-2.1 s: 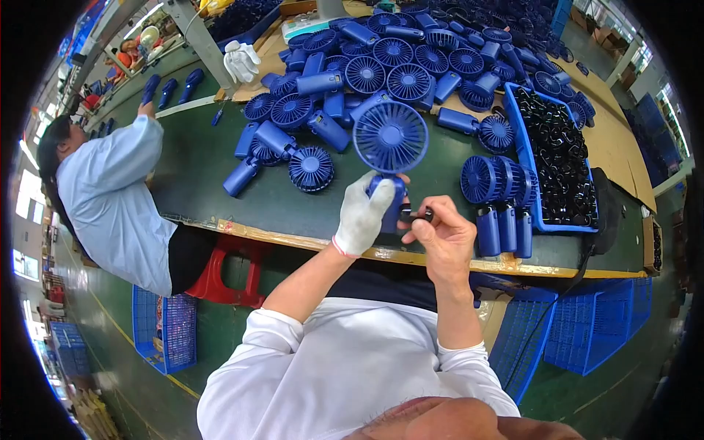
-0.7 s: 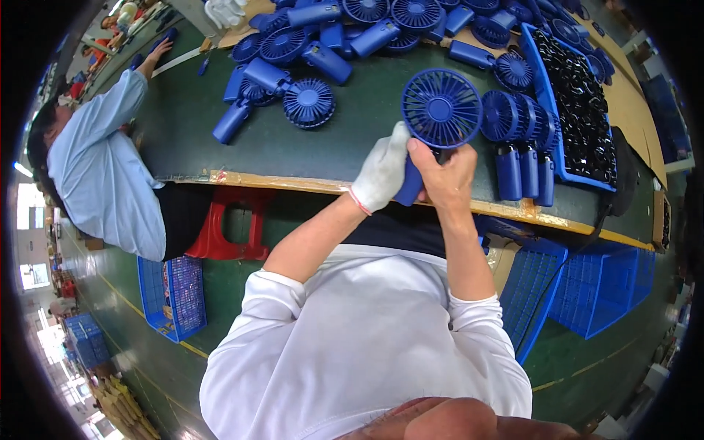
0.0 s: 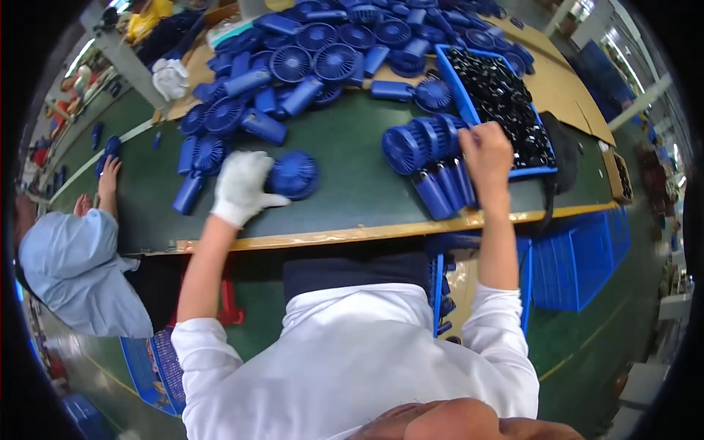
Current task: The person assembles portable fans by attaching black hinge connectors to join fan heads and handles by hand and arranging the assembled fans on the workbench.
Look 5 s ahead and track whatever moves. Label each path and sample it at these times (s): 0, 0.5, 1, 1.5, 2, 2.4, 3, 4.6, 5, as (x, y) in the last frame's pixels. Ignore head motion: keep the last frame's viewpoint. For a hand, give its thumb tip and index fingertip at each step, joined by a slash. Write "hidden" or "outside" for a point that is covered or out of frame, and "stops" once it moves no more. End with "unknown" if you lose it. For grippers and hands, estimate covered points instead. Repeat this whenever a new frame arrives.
blue handheld fan: (282, 174) (295, 167) (294, 166) (292, 169) (293, 166) (267, 159) (315, 176) (410, 193) (351, 175)
black hinge connector: hidden hidden hidden hidden hidden (400, 173) (318, 196) (400, 195) (351, 185)
left hand: (272, 201)/(256, 161) (301, 182)/(276, 177) (299, 180)/(278, 175) (299, 180)/(277, 178) (298, 176)/(275, 180) (290, 166)/(300, 156) (332, 193)/(332, 199) (394, 220)/(372, 185) (327, 191)/(358, 189)
right hand: (445, 138)/(454, 139) (480, 105)/(480, 97) (489, 98)/(485, 90) (492, 97)/(497, 89) (510, 102)/(512, 94) (400, 182)/(400, 165) (352, 185)/(341, 205) (423, 209)/(373, 162) (338, 207)/(341, 186)

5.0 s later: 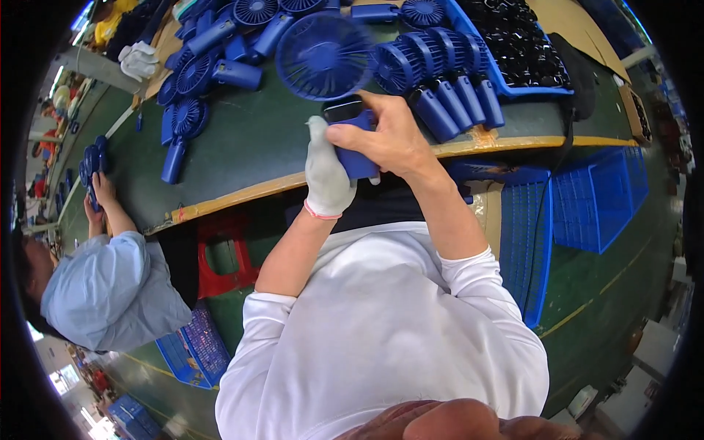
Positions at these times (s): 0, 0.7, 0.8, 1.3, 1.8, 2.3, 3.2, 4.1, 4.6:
blue handheld fan: (412, 88) (412, 88) (412, 88) (495, 217) hidden hidden hidden hidden hidden
blue handheld fan: (339, 93) (406, 109) (400, 112) (474, 234) hidden hidden hidden hidden hidden
blue handheld fan: (435, 79) (435, 79) (435, 79) (514, 214) hidden hidden hidden hidden hidden
blue handheld fan: (184, 134) (184, 134) (184, 129) (209, 144) (356, 111) (381, 108) (382, 107) (374, 105) (332, 83)
black hinge connector: (344, 109) (416, 120) (414, 122) hidden hidden hidden hidden hidden hidden
black hinge connector: hidden hidden hidden hidden hidden hidden hidden (406, 43) (381, 120)
left hand: (317, 119)/(355, 115) (203, 131)/(190, 131) (188, 128)/(170, 134) (214, 160)/(195, 150) (343, 134)/(334, 111) (381, 129)/(356, 113) (370, 125)/(349, 112) (358, 118)/(337, 110) (338, 104)/(351, 104)
right hand: (330, 133)/(334, 112) (414, 135)/(421, 111) (415, 136)/(416, 114) (464, 247)/(475, 236) (456, 232)/(458, 233) (490, 26)/(499, 25) (493, 36)/(499, 34) (427, 48)/(434, 41) (384, 127)/(390, 115)

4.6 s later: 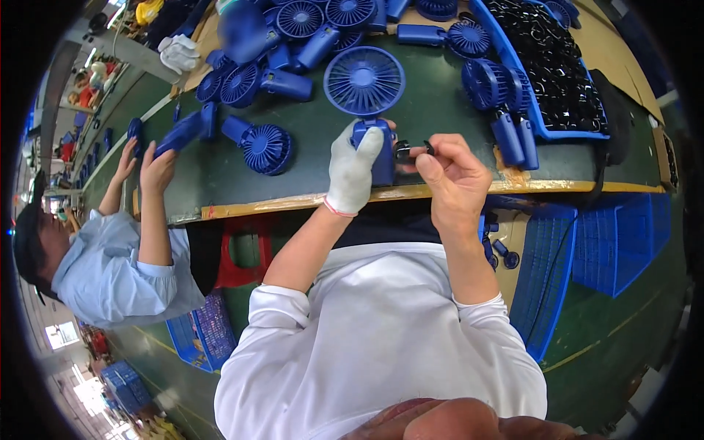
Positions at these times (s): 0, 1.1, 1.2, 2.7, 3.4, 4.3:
blue handheld fan: (368, 110) (411, 123) (415, 124) (482, 111) stops
blue handheld fan: hidden (374, 104) (374, 104) (382, 132) (380, 98) (400, 127)
black hinge connector: (414, 150) hidden hidden (485, 119) stops
black hinge connector: hidden hidden hidden hidden (453, 134) (395, 143)
left hand: (373, 130)/(387, 129) (376, 115)/(409, 140) (380, 114)/(413, 144) (375, 146)/(358, 124) (387, 118)/(401, 118) (371, 122)/(405, 162)
right hand: (416, 161)/(423, 149) (392, 135)/(398, 125) (396, 135)/(401, 125) (528, 68)/(528, 64) (443, 146)/(449, 128) (412, 121)/(392, 157)

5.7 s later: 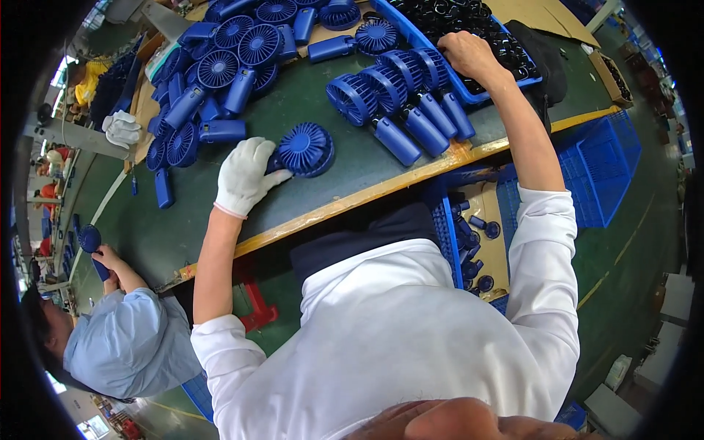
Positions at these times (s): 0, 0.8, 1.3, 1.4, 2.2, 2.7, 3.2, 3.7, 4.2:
blue handheld fan: (403, 106) (403, 106) (403, 106) (403, 106) (403, 106) (403, 106) (403, 106) (403, 106) (437, 165)
blue handheld fan: (370, 117) (370, 117) (370, 117) (370, 117) (370, 117) (370, 117) (370, 117) (379, 123) (404, 179)
blue handheld fan: (293, 155) (265, 132) (271, 166) (289, 167) (315, 147) (317, 162) (357, 134) (342, 152) (359, 215)
black hinge connector: hidden (315, 164) (314, 191) (307, 194) (315, 171) (338, 178) (377, 143) hidden hidden
left hand: (283, 173)/(270, 150) (265, 144)/(247, 162) (263, 191)/(295, 179) (302, 194)/(310, 191) (286, 159)/(322, 161) (300, 180)/(306, 165) (242, 199)/(230, 190) (210, 184)/(190, 182) (176, 184)/(166, 180)
right hand: (450, 51)/(440, 43) (321, 179)/(316, 164) (316, 206)/(313, 182) (314, 201)/(313, 190) (324, 140)/(304, 168) (316, 186)/(328, 168) (376, 159)/(385, 136) (375, 171)/(374, 158) (406, 219)/(412, 215)

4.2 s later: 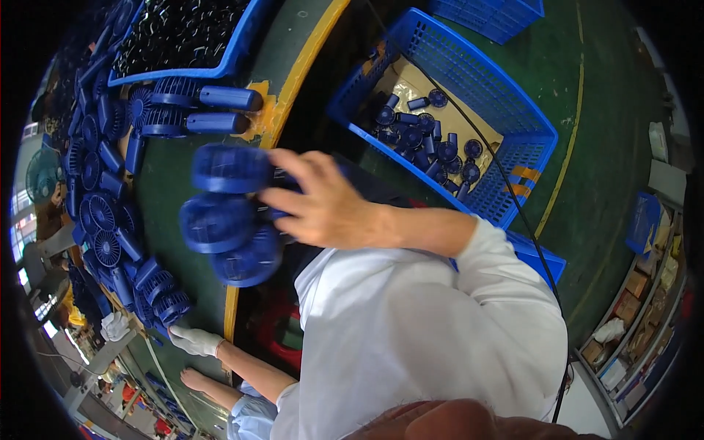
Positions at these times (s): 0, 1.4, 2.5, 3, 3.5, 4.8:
blue handheld fan: hidden (218, 211) (214, 214) (151, 242) (143, 236) (152, 232)
black hinge connector: hidden hidden (141, 78) (192, 175) (184, 205) (183, 207)
left hand: (169, 325)/(164, 326) (237, 218)/(212, 222) (236, 215)/(220, 222) (168, 239)/(175, 226) (179, 227)/(170, 226) (178, 226)/(182, 225)
right hand: (288, 221)/(291, 213) (155, 159)/(151, 149) (132, 93)/(126, 93) (184, 192)/(172, 187) (174, 216)/(174, 218) (172, 222)/(172, 219)

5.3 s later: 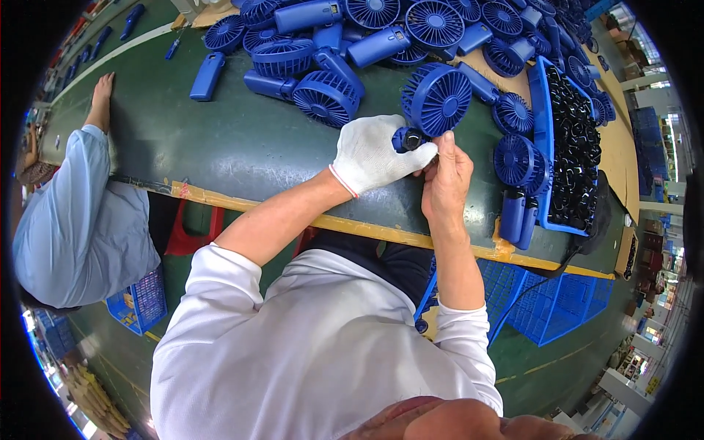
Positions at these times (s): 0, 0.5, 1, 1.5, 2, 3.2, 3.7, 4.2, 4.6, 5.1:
blue handheld fan: (429, 114) (449, 150) (523, 215) (524, 242) (519, 212) (514, 223) stops
blue handheld fan: (499, 101) (499, 101) (499, 101) (499, 101) (502, 103) (400, 187) (400, 152) (449, 198) (451, 204) (458, 211)
black hinge connector: (412, 140) (433, 145) (481, 189) (481, 224) hidden (509, 226) stops
black hinge connector: hidden hidden hidden hidden hidden (584, 171) (479, 203) (418, 219) (411, 207) hidden
left hand: (432, 152)/(411, 139) (418, 114)/(428, 171) (474, 157)/(468, 200) (458, 246)/(471, 220) (474, 97)/(490, 78) (388, 196)/(376, 167) (392, 154)/(382, 163) (429, 227)/(416, 211) (427, 216)/(418, 216) (426, 176)/(433, 216)
right hand: (445, 133)/(423, 148) (452, 129)/(422, 152) (493, 183)/(460, 183) (467, 222)/(475, 191) (479, 198)/(494, 204) (571, 167)/(585, 160) (456, 225)/(486, 203) (428, 230)/(424, 221) (461, 213)/(416, 209) (424, 206)/(435, 187)

